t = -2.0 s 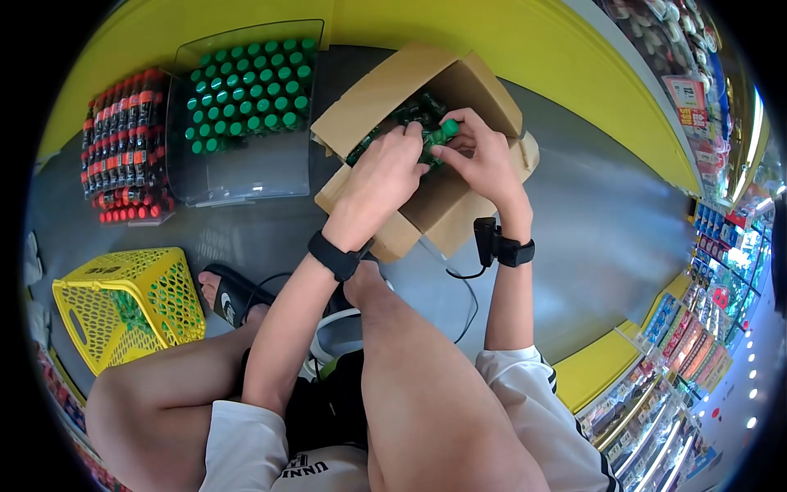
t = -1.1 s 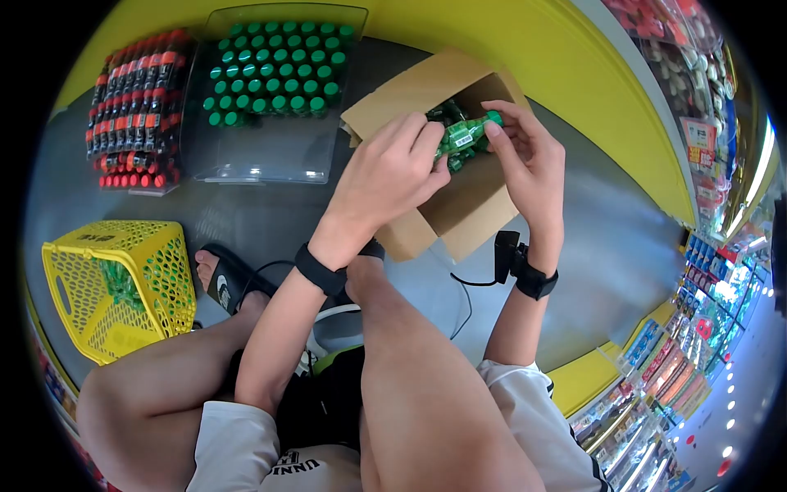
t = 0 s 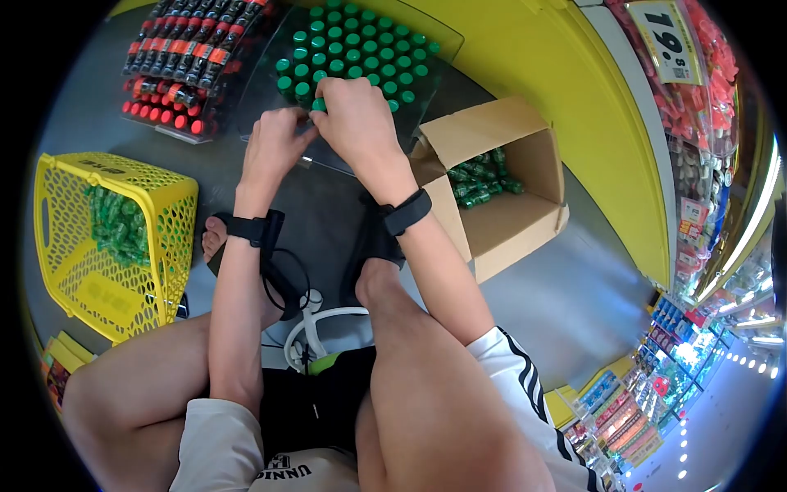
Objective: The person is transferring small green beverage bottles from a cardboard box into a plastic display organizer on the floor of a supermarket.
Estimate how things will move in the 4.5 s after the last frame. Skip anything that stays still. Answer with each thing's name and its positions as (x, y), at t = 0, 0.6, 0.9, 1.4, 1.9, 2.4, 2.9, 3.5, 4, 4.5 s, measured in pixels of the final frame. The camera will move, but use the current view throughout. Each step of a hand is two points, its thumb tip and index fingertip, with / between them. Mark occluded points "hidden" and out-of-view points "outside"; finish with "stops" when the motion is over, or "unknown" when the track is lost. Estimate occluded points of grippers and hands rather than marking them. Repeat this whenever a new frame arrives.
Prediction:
left hand: (314, 123)/(306, 115) (313, 129)/(313, 113) (318, 128)/(312, 116) (316, 126)/(312, 115) (315, 124)/(311, 113) (320, 124)/(316, 116) (384, 140)/(380, 134) (512, 181)/(500, 178) (511, 163)/(509, 157) (505, 162)/(503, 152)
right hand: (321, 112)/(329, 102) (319, 99)/(326, 90) (317, 101)/(327, 87) (318, 98)/(329, 85) (318, 99)/(330, 80) (325, 105)/(338, 100) (395, 150)/(410, 151) (514, 183)/(520, 175) (514, 170)/(513, 162) (505, 175)/(504, 180)

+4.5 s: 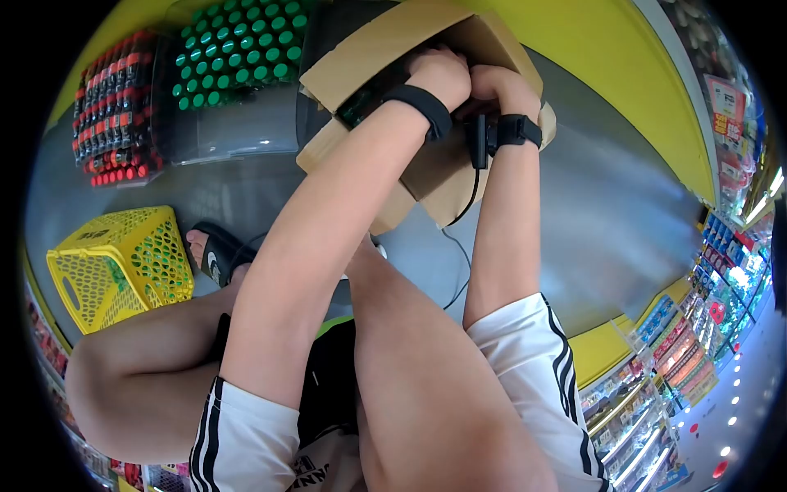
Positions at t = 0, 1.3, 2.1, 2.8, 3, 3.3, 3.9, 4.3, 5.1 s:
small green bottle: hidden hidden hidden (435, 73) (394, 68) (305, 78) (229, 106) (230, 102) (232, 98)
left hand: (452, 73)/(449, 62) (439, 74)/(445, 72) (459, 68)/(458, 65) (374, 100)/(386, 70) (344, 107)/(345, 77) (288, 98)/(274, 77) (240, 117)/(228, 102) (238, 128)/(231, 113) (243, 126)/(240, 111)
right hand: (459, 88)/(463, 93) (471, 100)/(469, 104) (458, 86)/(463, 88) (456, 71)/(437, 63) (423, 57)/(411, 55) (311, 65)/(312, 55) (221, 108)/(230, 99) (222, 104)/(228, 89) (227, 101)/(230, 84)

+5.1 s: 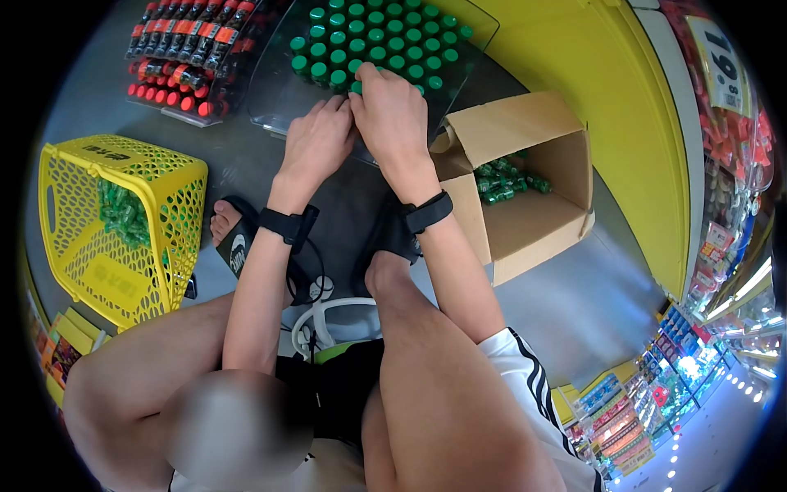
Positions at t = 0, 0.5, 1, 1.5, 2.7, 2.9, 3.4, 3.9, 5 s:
left hand: (347, 123)/(350, 106) (347, 124)/(349, 108) (351, 122)/(350, 107) (427, 123)/(430, 105) (514, 162)/(510, 155) (505, 162)/(503, 156) (503, 163)/(504, 159) (507, 167)/(508, 164) (504, 167)/(511, 157)
right hand: (355, 92)/(366, 77) (354, 90)/(364, 76) (350, 86)/(366, 71) (433, 124)/(441, 125) (537, 159)/(527, 135) (529, 154)/(518, 130) (524, 154)/(515, 128) (523, 148)/(513, 116) (525, 170)/(521, 165)

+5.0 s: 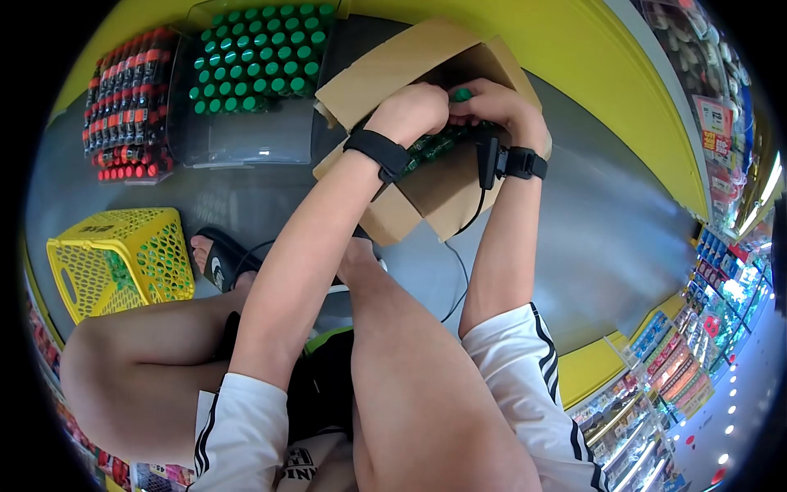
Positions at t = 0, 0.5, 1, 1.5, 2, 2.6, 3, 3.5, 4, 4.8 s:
small green bottle: (457, 97) (461, 118) (449, 112) (330, 92) (267, 111) (272, 109) (269, 105) stops
left hand: (417, 116)/(429, 103) (423, 116)/(432, 103) (406, 127)/(419, 113) (300, 108)/(301, 82) (274, 131)/(265, 109) (281, 134)/(280, 125) (276, 139)/(281, 121) (272, 142)/(274, 122) (271, 138)/(273, 121) (315, 135)/(298, 144)
right hand: (443, 110)/(444, 106) (461, 124)/(456, 111) (459, 114)/(451, 99) (332, 91)/(348, 68) (264, 116)/(264, 99) (271, 107)/(273, 101) (268, 106)/(267, 91) (263, 105)/(265, 91) (260, 107)/(263, 93) (320, 89)/(320, 81)

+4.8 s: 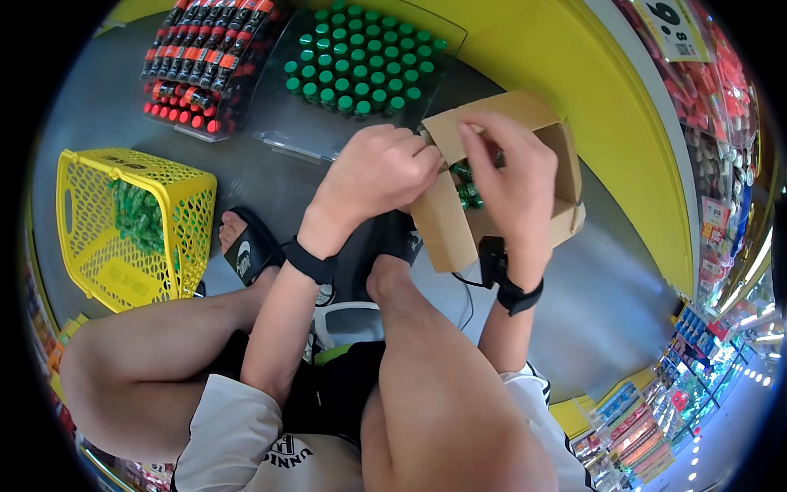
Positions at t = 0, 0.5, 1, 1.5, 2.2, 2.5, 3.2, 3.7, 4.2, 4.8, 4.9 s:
small green bottle: hidden hidden hidden hidden hidden hidden hidden hidden (483, 146) (402, 125) (393, 122)
left hand: (430, 160)/(414, 162) (482, 204)/(478, 207) (490, 196)/(491, 194) (495, 184)/(490, 176) (496, 164)/(490, 163) (506, 167)/(500, 167) (521, 186)/(516, 177) (489, 182)/(510, 161) (438, 139)/(457, 119) (391, 133)/(393, 105) (386, 132)/(386, 104)
right hand: (468, 128)/(470, 121) (544, 161)/(544, 160) (513, 166)/(513, 159) (516, 170)/(512, 145) (510, 151)/(507, 145) (511, 150)/(508, 147) (518, 153)/(514, 145) (526, 176)/(522, 162) (496, 161)/(500, 144) (411, 133)/(413, 114) (400, 127)/(403, 112)

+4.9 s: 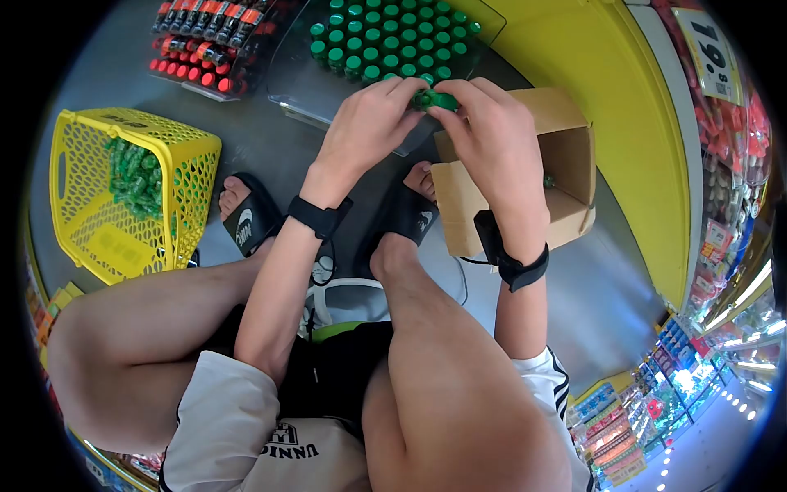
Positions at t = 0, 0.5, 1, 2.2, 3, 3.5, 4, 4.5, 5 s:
small green bottle: (430, 100) (407, 96) (401, 97) (405, 94) (412, 93) stops
left hand: (416, 108)/(419, 80) (395, 109)/(386, 101) (401, 124)/(395, 116) (393, 119)/(399, 108) (449, 117)/(446, 108) (530, 182)/(527, 176) (521, 175)/(518, 173) (504, 174)/(508, 174) (517, 177)/(516, 176)
right hand: (438, 106)/(443, 91) (414, 98)/(423, 91) (413, 98)/(410, 85) (419, 94)/(414, 84) (486, 120)/(481, 111) (556, 182)/(554, 175) (556, 167)/(546, 157) (555, 175)/(552, 171) (562, 184)/(556, 184)

